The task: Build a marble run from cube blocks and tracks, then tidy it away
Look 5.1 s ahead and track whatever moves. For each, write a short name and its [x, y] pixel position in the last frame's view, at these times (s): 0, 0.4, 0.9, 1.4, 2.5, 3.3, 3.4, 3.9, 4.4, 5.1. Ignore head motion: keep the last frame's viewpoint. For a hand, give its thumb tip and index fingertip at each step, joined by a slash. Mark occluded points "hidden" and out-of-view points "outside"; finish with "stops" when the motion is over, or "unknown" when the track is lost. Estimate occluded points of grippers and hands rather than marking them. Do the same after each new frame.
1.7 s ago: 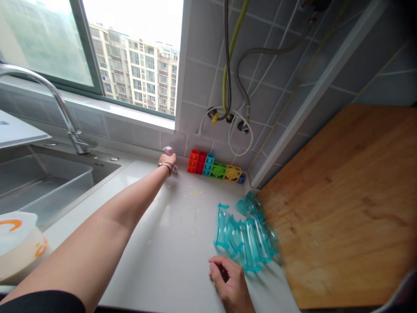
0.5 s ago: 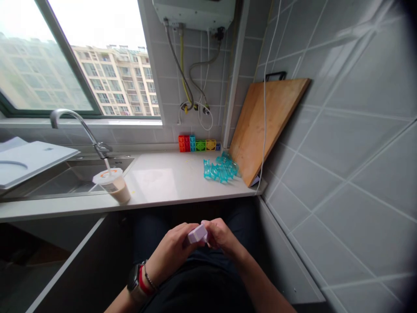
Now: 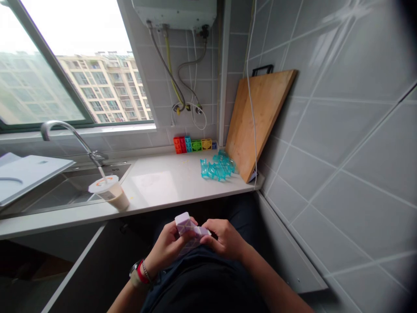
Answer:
lilac snake twist puzzle: [189, 230] [190, 230] [189, 221] [187, 223] [200, 217] [194, 244] [190, 249] [181, 252] [191, 218] [192, 216]
left hand: [194, 232]/[196, 227] [197, 237]/[197, 229] [191, 224]/[192, 226] [189, 219]/[191, 227] [198, 219]/[201, 215] [197, 220]/[198, 233] [195, 220]/[198, 234] [193, 231]/[196, 255] [193, 223]/[196, 220] [191, 216]/[190, 229]
right hand: [199, 243]/[202, 239] [200, 228]/[209, 250] [194, 227]/[197, 236] [190, 227]/[191, 230] [203, 218]/[203, 224] [205, 221]/[201, 220] [204, 224]/[199, 222] [202, 244]/[194, 236] [194, 225]/[197, 221] [198, 217]/[195, 212]

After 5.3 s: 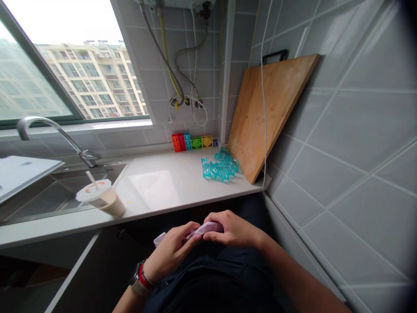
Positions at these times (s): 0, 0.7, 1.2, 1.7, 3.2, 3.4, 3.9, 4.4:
lilac snake twist puzzle: [197, 231] [198, 239] [198, 220] [175, 244] [193, 215] [193, 216] [185, 230] [188, 253]
left hand: [202, 235]/[203, 237] [197, 244]/[200, 246] [195, 231]/[200, 228] [159, 212]/[165, 215] [209, 239]/[211, 224] [208, 240]/[210, 226] [209, 240]/[210, 230] [205, 241]/[205, 236]
right hand: [205, 235]/[204, 229] [205, 242]/[208, 238] [218, 213]/[217, 202] [201, 231]/[196, 225] [212, 220]/[214, 216] [211, 218]/[215, 215] [212, 213]/[215, 220] [215, 212]/[210, 228]

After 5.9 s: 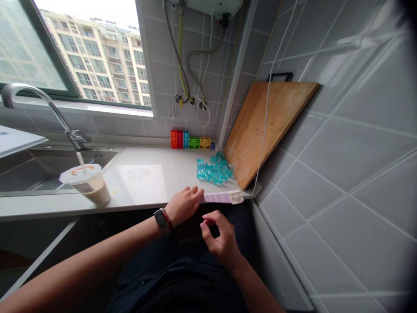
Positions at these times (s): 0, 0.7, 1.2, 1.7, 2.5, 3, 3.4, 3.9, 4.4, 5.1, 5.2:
lilac snake twist puzzle: [214, 197] [202, 245] [190, 273] [188, 257] [181, 262] [178, 255] [172, 256] [174, 259] [177, 262] [202, 219] [199, 217]
left hand: [198, 201]/[201, 199] [209, 222]/[211, 221] [206, 233]/[206, 219] unknown
right hand: [205, 226]/[204, 219] [210, 220]/[204, 211] [165, 250]/[159, 235] [197, 228]/[188, 220] [217, 241]/[214, 216] [214, 233]/[213, 215] [209, 233]/[210, 218] [210, 233]/[212, 218] [210, 235]/[214, 221] [203, 256]/[208, 238] [202, 251]/[206, 237]

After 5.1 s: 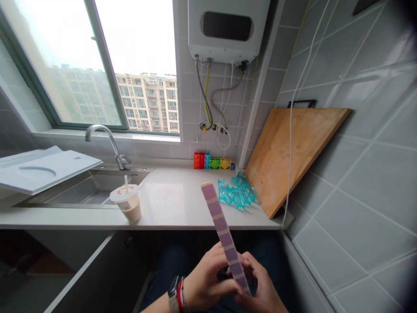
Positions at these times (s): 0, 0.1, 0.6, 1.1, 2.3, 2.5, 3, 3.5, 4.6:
lilac snake twist puzzle: [229, 250] [226, 247] [216, 250] [207, 230] [205, 241] [211, 243] [207, 243] [206, 243] [209, 247]
left hand: [248, 302]/[250, 271] [244, 295]/[247, 267] [222, 265]/[228, 262] [222, 247]/[220, 239] [221, 262]/[219, 249] [226, 262]/[223, 251] [221, 253]/[217, 258] stops
right hand: [232, 297]/[236, 274] [230, 290]/[233, 272] [232, 275]/[226, 269] [225, 248]/[221, 243] [224, 268]/[223, 260] [227, 268]/[227, 261] [230, 267]/[230, 258] [227, 270]/[226, 259] [222, 282]/[219, 269]

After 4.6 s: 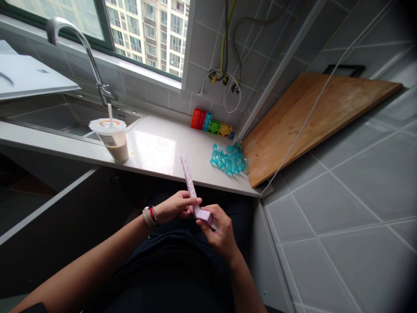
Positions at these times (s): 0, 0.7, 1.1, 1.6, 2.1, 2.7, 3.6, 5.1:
lilac snake twist puzzle: [194, 196] [188, 201] [185, 205] [185, 211] [186, 208] [184, 206] [174, 203] [171, 210]
left hand: [201, 201]/[197, 206] [201, 213]/[210, 206] [197, 219]/[207, 211] [194, 229]/[205, 215] [198, 223]/[208, 210] [198, 219]/[204, 209] [199, 207]/[201, 203] [204, 220]/[206, 210]
right hand: [200, 222]/[199, 213] [206, 212]/[197, 210] [201, 221]/[195, 213] [203, 222]/[193, 223] unknown

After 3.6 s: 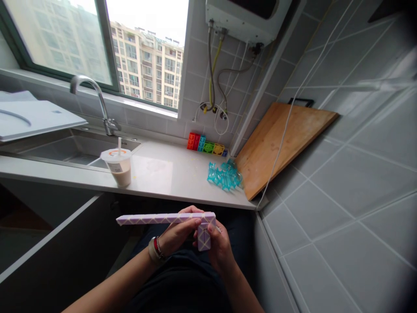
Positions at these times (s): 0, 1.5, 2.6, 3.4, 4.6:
left hand: [202, 220]/[203, 216] [207, 232]/[208, 223] [206, 230]/[206, 221] [206, 229]/[199, 213] [209, 239]/[203, 234]

